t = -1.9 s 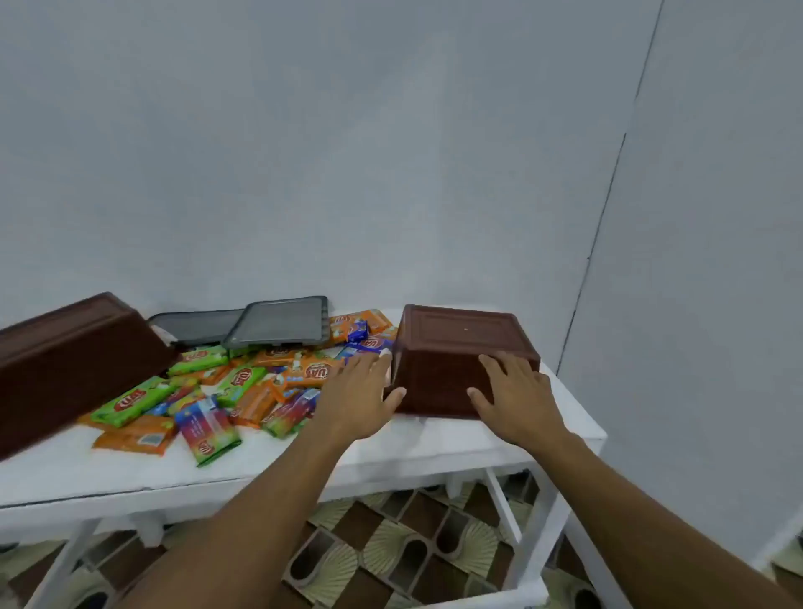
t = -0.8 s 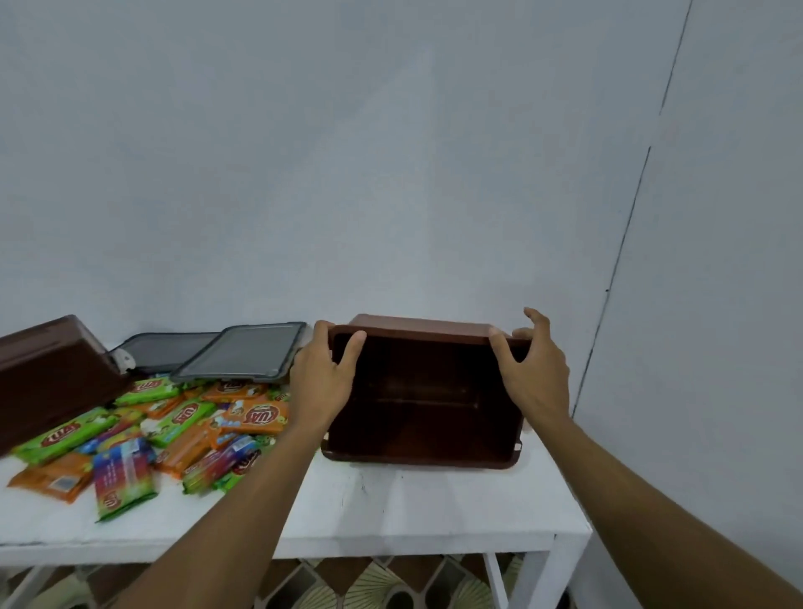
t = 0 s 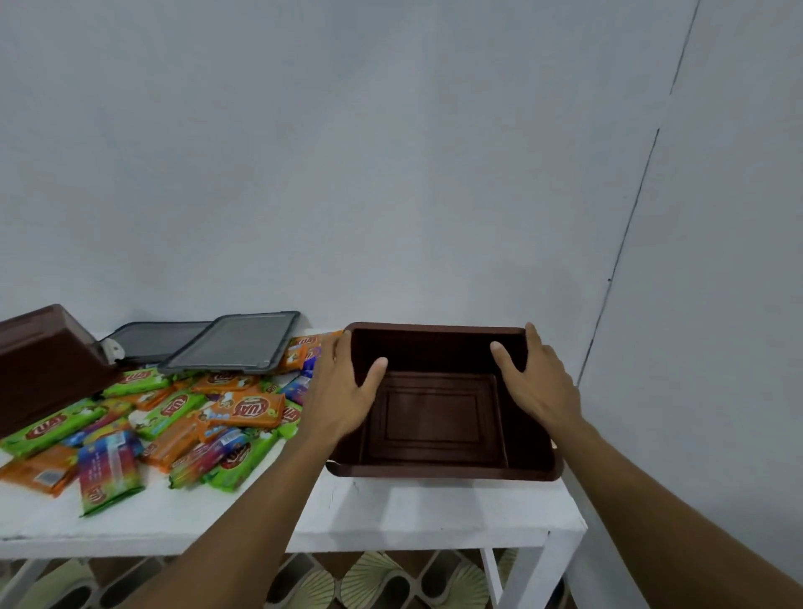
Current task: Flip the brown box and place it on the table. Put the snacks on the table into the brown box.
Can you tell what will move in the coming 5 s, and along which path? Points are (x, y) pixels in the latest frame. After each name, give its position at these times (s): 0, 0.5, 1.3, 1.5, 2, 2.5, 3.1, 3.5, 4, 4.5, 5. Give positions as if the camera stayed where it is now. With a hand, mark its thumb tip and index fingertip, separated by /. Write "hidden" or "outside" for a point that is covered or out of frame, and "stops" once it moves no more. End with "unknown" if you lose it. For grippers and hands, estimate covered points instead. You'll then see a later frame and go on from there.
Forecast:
brown plastic box: (442, 402) (445, 420) (463, 418) stops
rainbow snack packet: (208, 457) (208, 457) (208, 457) (208, 457) (178, 427) (209, 381) (412, 399) (412, 428) stops
orange snack packet: (245, 408) (245, 408) (245, 408) (245, 408) (246, 407) (277, 355) (483, 410) (482, 421) (482, 419) (465, 423) (465, 423)
green snack packet: (241, 460) (241, 460) (241, 460) (241, 460) (241, 460) (241, 460) (241, 460) (241, 460) (241, 460) (241, 460) (226, 446)
left hand: (380, 357)/(349, 327) (404, 387)/(374, 357) (259, 428)/(257, 404) (234, 447)/(217, 414) (185, 417)/(199, 410) (220, 372)/(227, 370) (421, 393)/(428, 386) (413, 417)/(424, 401) (422, 418)/(427, 398) (256, 413)/(248, 407) (211, 468)/(231, 418)
right hand: (497, 343)/(533, 322) (482, 377)/(502, 349) (358, 389)/(356, 369) (297, 395)/(292, 388) (249, 414)/(257, 382) (281, 357)/(287, 350) (486, 411)/(478, 399) (484, 413)/(471, 401) (465, 410)/(459, 394) (329, 372)/(329, 370) (274, 429)/(290, 401)

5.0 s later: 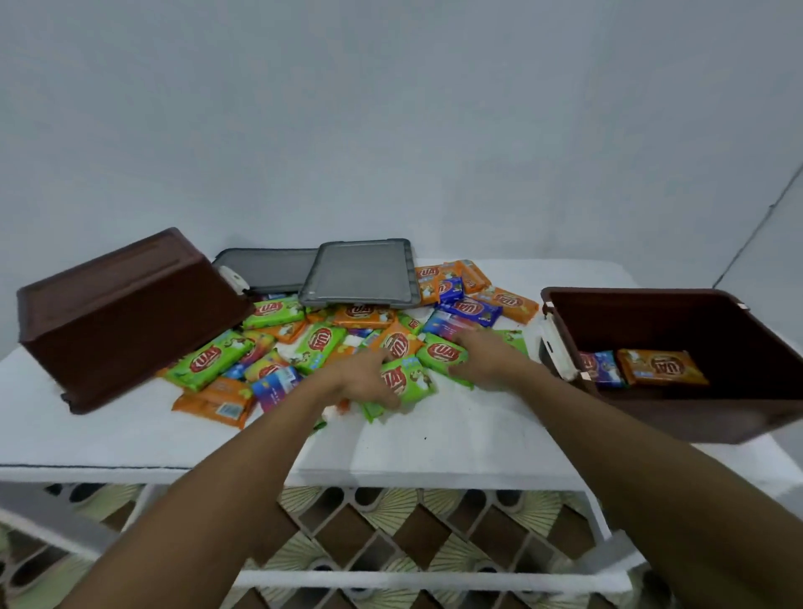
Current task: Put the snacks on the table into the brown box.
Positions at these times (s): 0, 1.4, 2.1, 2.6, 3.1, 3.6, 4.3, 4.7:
green snack packet: (399, 384) (638, 374) (616, 399) stops
green snack packet: (444, 357) (721, 381) (689, 402) stops
orange snack packet: (397, 342) (397, 342) (397, 342) (397, 342) (391, 353) (387, 339) (575, 290) (615, 353)
rainbow snack packet: (449, 326) (449, 326) (449, 326) (449, 326) (439, 324) (449, 333) (658, 308) (676, 357)
left hand: (401, 407)/(394, 355) (654, 362)/(654, 365) (633, 354)/(618, 357) (468, 312)/(465, 314) (407, 359)/(390, 325) (404, 332)/(400, 320) (588, 281)/(584, 268) (628, 348)/(632, 337)
right hand: (445, 368)/(448, 338) (709, 377)/(688, 369) (664, 362)/(649, 363) (560, 297)/(550, 299) (444, 337)/(443, 321) (444, 315)/(452, 327) (652, 304)/(643, 300) (668, 350)/(649, 343)

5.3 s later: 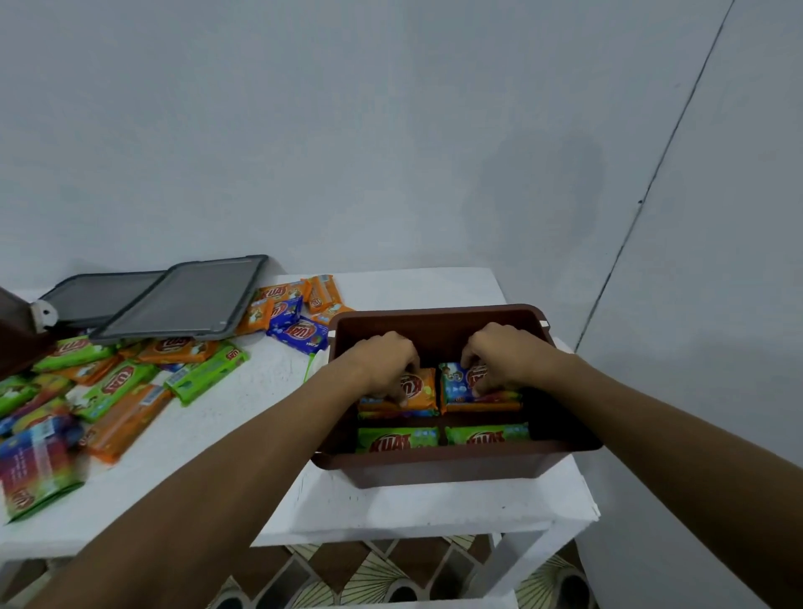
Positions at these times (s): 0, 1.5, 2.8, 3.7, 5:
green snack packet: (207, 372) (203, 382) (399, 380) (394, 436) (394, 436)
green snack packet: hidden (287, 405) (486, 408) (492, 433) (492, 433)
blue snack packet: (285, 311) (285, 311) (285, 311) (285, 311) (287, 275)
orange snack packet: (330, 314) (330, 314) (330, 314) (330, 314) (350, 304)
left hand: (403, 403)/(415, 366) (202, 403)/(191, 384) (408, 362)/(420, 354) (426, 386)/(422, 392) (305, 273)/(303, 268)
right hand: (472, 395)/(460, 364) (246, 399)/(290, 360) (478, 403)/(458, 386) (460, 385)/(451, 396) (344, 309)/(350, 299)

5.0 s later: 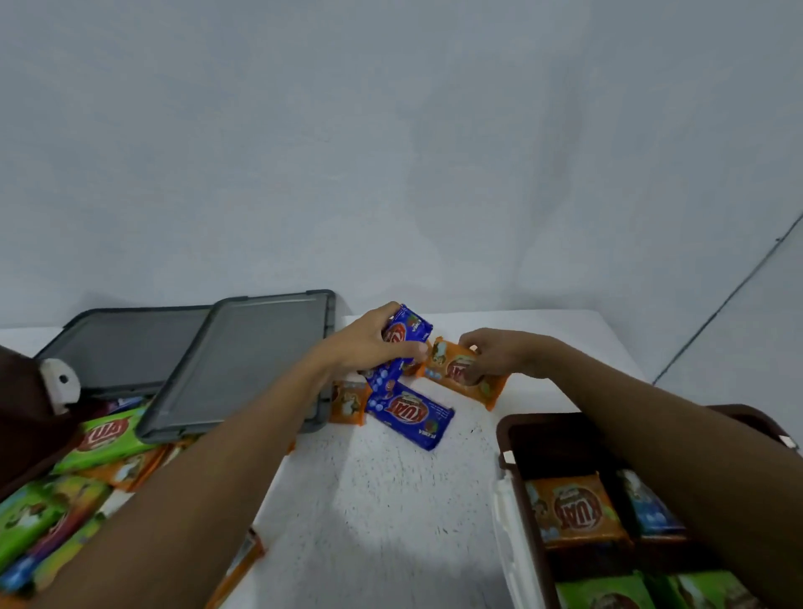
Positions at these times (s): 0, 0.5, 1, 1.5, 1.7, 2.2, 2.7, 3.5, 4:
blue snack packet: (398, 342) (474, 352) (610, 522) (586, 511) (587, 511) (572, 510) stops
orange snack packet: (462, 370) (583, 354) (704, 506) (674, 495) (671, 494) (660, 501) stops
blue snack packet: (410, 413) (410, 413) (410, 413) (410, 413) (410, 413) (410, 413) (416, 417) (372, 364) (493, 366)
orange snack packet: (413, 345) (413, 345) (413, 345) (413, 345) (413, 345) (413, 345) (413, 345) (447, 344) (608, 369)
left hand: (429, 345)/(412, 329) (498, 335)/(488, 308) (632, 515)/(624, 488) (599, 514)/(588, 474) (603, 518)/(577, 473) (483, 418)/(476, 404) (399, 432)/(419, 385) (375, 348)/(372, 350) (505, 341)/(500, 334)
right hand: (459, 379)/(457, 361) (567, 347)/(554, 343) (705, 513)/(667, 485) (687, 504)/(658, 479) (686, 477)/(653, 470) (612, 424)/(596, 425) (464, 353)/(435, 350) (435, 359)/(439, 330) (608, 374)/(586, 358)

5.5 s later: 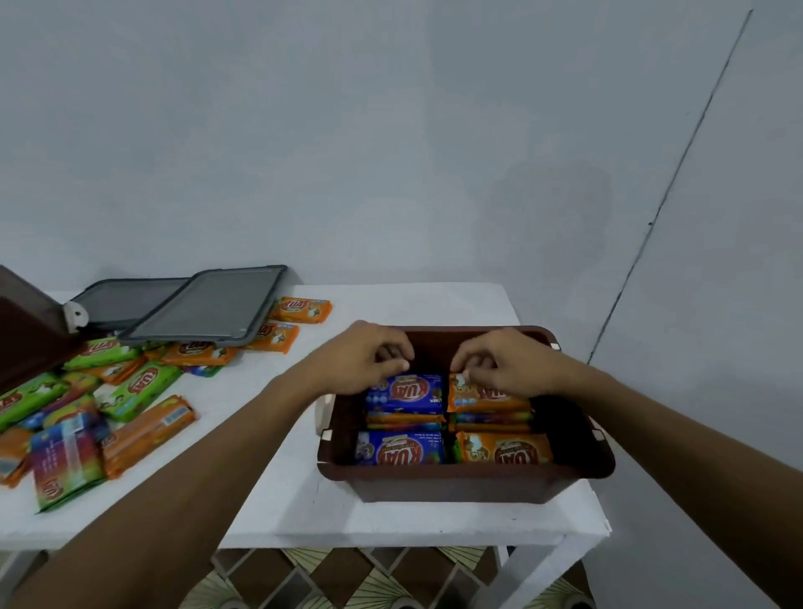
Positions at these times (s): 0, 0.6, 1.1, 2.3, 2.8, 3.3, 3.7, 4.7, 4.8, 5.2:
gray plastic lid: (208, 305) (207, 302) (264, 326) (354, 320) stops
orange snack packet: (198, 353) hidden hidden (202, 342) (192, 324) (201, 317) (315, 325) (411, 393) (409, 394) (405, 386)
orange snack packet: (274, 337) (274, 337) (274, 337) (274, 337) (265, 353) (281, 315) (437, 346) (485, 388) stops
left hand: (407, 363)/(413, 358) (235, 344)/(242, 325) (249, 333)/(244, 306) (210, 354)/(222, 328) (199, 285)/(222, 308) (194, 265)/(232, 301) (330, 303)/(335, 305) (426, 375)/(429, 356) (429, 388)/(432, 364) (413, 388)/(419, 358)
right hand: (464, 374)/(450, 373) (312, 306)/(303, 311) (271, 300)/(278, 289) (281, 319)/(288, 312) (254, 352)/(260, 330) (270, 298)/(270, 307) (417, 329)/(419, 332) (470, 379)/(465, 353) (469, 387)/(463, 363) (465, 388)/(458, 370)

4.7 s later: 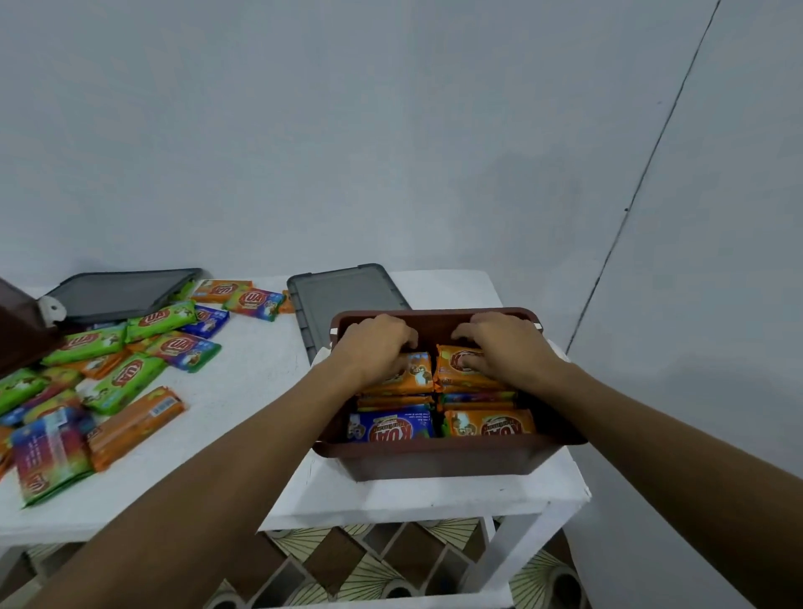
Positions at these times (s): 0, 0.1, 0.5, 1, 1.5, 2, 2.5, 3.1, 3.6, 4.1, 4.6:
orange snack packet: (399, 374) (397, 376) (393, 368) (357, 371) (357, 371) (357, 371) (357, 371) (357, 371) (357, 371) (357, 371) hidden
rainbow snack packet: (51, 456) (51, 456) (51, 456) (51, 456) (57, 458) (59, 403) (160, 364) (393, 417) (361, 429) (308, 431) (308, 431)
orange snack packet: (134, 426) (134, 426) (134, 426) (134, 426) (143, 431) (165, 406) (239, 356) (483, 415) (459, 425) (420, 425) hidden
left hand: (413, 357)/(416, 339) (416, 369)/(419, 347) (401, 369)/(406, 342) (176, 367)/(179, 363) (44, 486)/(88, 421) (47, 369)/(91, 375) (168, 333)/(180, 342) (412, 406)/(408, 409) (374, 415)/(379, 412) (306, 381)/(314, 368) (69, 410)/(95, 395)
right hand: (455, 359)/(451, 335) (455, 367)/(449, 344) (451, 368)/(444, 351) (248, 336)/(246, 336) (133, 450)/(143, 407) (158, 380)/(166, 396) (225, 335)/(238, 339) (481, 404)/(471, 400) (458, 413)/(448, 408) (384, 390)/(380, 382) (172, 351)/(176, 354)

